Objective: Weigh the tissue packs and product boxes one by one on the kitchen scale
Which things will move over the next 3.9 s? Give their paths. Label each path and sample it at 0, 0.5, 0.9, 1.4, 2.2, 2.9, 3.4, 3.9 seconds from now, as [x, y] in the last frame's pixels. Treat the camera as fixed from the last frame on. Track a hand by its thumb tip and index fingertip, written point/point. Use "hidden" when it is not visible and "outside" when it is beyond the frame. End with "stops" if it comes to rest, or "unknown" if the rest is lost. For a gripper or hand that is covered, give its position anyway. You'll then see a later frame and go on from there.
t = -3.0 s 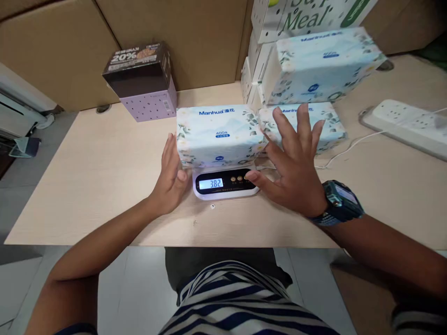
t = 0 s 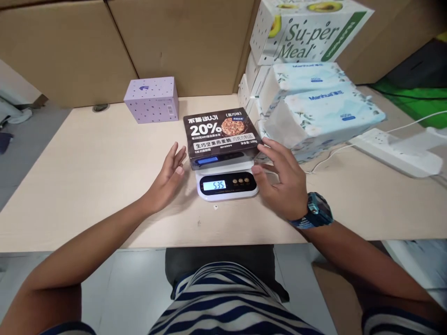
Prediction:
light blue Manhua tissue pack: [328, 121] [328, 121] [328, 121] [328, 121] [425, 111] [298, 106] [317, 114] [317, 114]
dark brown 20% cookie box: [222, 137] [272, 142] [309, 191] [328, 195] stops
purple patterned box: [152, 100] [152, 100] [152, 100] [152, 100] [152, 100] [152, 100] [142, 95] outside
left hand: [184, 168]/[176, 140] [218, 249]/[207, 182] [253, 298]/[274, 220] [275, 256]/[284, 197] [282, 261]/[297, 233] [262, 195]/[274, 156] [61, 62]/[116, 77] [193, 141]/[157, 49]
right hand: [251, 170]/[254, 146] [302, 218]/[370, 167] [296, 221]/[361, 215] [334, 227]/[397, 209] [395, 134]/outside [280, 131]/[277, 54] unknown

